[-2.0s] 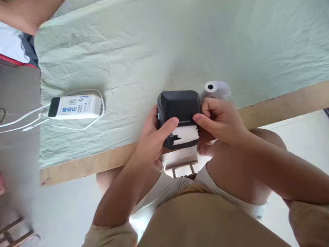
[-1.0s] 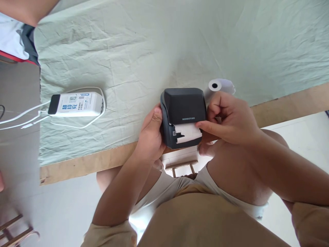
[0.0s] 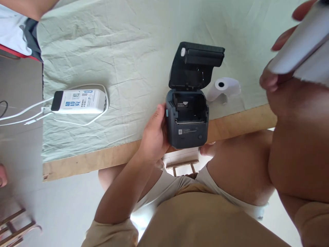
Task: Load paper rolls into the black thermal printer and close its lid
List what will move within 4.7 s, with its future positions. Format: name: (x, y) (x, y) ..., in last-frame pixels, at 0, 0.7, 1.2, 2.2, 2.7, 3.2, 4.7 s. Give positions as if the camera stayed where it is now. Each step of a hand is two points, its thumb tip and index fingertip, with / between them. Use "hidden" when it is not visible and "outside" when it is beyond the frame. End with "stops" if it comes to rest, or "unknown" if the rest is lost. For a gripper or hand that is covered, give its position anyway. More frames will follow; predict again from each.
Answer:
thin paper roll with wide black core: (301, 40) (254, 69) stops
white paper roll with narrow core: (218, 89) (218, 89) (218, 89) (191, 109) (189, 113) hidden (194, 123)
left hand: (166, 97)/(179, 106) (168, 94)/(180, 106) (167, 94)/(180, 105) (186, 103)/(183, 107) (193, 125)/(181, 104) (192, 122)/(179, 103) (178, 104)/(177, 109)
right hand: (305, 47)/(264, 29) (231, 80)/(250, 65) (222, 92)/(227, 68) (194, 106)/(197, 112) (211, 113)/(217, 93) (202, 112)/(197, 86) (202, 115)/(211, 91)

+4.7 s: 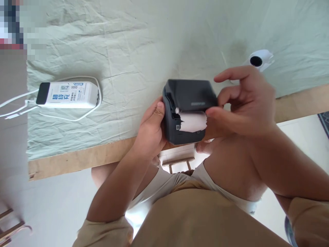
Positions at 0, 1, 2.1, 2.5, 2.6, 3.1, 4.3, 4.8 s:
thin paper roll with wide black core: (256, 63) (256, 63) (209, 97) (188, 109) (186, 108) (188, 110) hidden (186, 101)
white paper roll with narrow core: (191, 119) (228, 85) (219, 86) (216, 87) stops
left hand: (176, 99)/(175, 105) (175, 97)/(177, 101) (178, 96)/(182, 101) (181, 100)/(182, 100) (186, 106)/(180, 98) (191, 118)/(173, 90) (160, 91)/(169, 104) (163, 91)/(174, 106)
right hand: (200, 111)/(210, 86) (204, 93)/(213, 86) (206, 101)/(207, 88) (196, 113)/(197, 122) (190, 128)/(194, 129) (219, 100)/(222, 90) (191, 123)/(223, 113) (195, 97)/(200, 99)

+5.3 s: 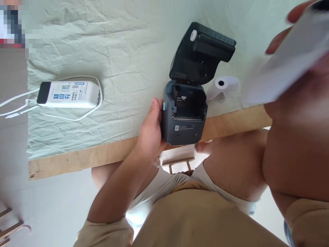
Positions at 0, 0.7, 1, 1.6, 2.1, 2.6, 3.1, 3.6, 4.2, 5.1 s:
thin paper roll with wide black core: (221, 85) (258, 67) (248, 69) (256, 65) stops
white paper roll with narrow core: (218, 88) (218, 88) (218, 88) (216, 86) (213, 87) (214, 90) (216, 97) (189, 105) (185, 109) hidden
left hand: (158, 91)/(178, 102) (153, 93)/(179, 99) (157, 90)/(179, 100) (158, 91)/(178, 101) (158, 88)/(178, 101) (156, 85)/(179, 102) (185, 99)/(183, 104) (179, 105)/(181, 105) (192, 120)/(176, 98) (186, 109)/(176, 95)

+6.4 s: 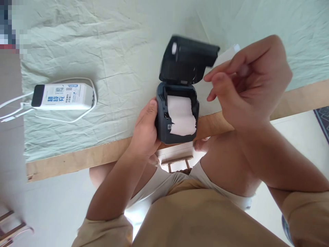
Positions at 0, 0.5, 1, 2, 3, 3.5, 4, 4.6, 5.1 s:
thin paper roll with wide black core: (236, 71) (236, 71) (236, 71) (232, 72) (260, 69) (180, 96) (174, 112) hidden hidden
white paper roll with narrow core: (179, 107) (196, 91) (216, 88) (206, 87) stops
left hand: (159, 96)/(164, 104) (159, 94)/(167, 105) (160, 94)/(168, 103) (160, 96)/(169, 104) (170, 97)/(175, 102) (174, 106)/(175, 100) (180, 113)/(172, 104) (185, 123)/(173, 102) (167, 99)/(171, 99)
right hand: (210, 76)/(220, 85) (195, 98)/(190, 76) (197, 98)/(207, 86) (225, 84)/(226, 60) (233, 90)/(255, 52) (190, 100)/(189, 106) (179, 139)/(190, 138) (190, 108)/(211, 116) (184, 111)/(209, 115)

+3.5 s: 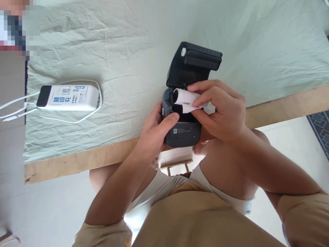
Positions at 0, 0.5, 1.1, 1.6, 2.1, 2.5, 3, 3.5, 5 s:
thin paper roll with wide black core: (187, 99) (184, 113) hidden hidden hidden (184, 107) (269, 65) (245, 80) hidden
left hand: (180, 109)/(179, 103) (185, 115)/(177, 107) (190, 124)/(178, 105) (173, 101)/(176, 102) (167, 102)/(171, 110) (168, 98)/(173, 105) (166, 100)/(173, 107) (165, 99)/(175, 106) (181, 104)/(181, 107)
right hand: (194, 103)/(194, 109) (185, 140)/(195, 139) (195, 111)/(214, 119) (189, 113)/(212, 118) (191, 120)/(212, 119) (196, 98)/(195, 101) (252, 63)/(243, 56) (221, 84)/(233, 80) unknown

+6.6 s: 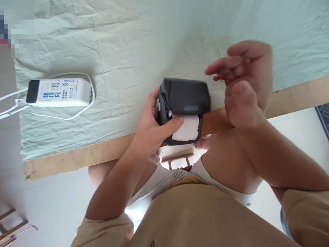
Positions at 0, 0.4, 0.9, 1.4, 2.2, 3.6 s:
left hand: (186, 116)/(168, 87) (179, 105)/(175, 96) (182, 100)/(176, 98) (183, 98)/(176, 97) (162, 88)/(176, 94) (158, 94)/(171, 100)
right hand: (229, 88)/(223, 56) (190, 114)/(181, 83) (192, 113)/(182, 81) (190, 113)/(182, 86) (191, 108)/(184, 82) (191, 106)/(183, 84)

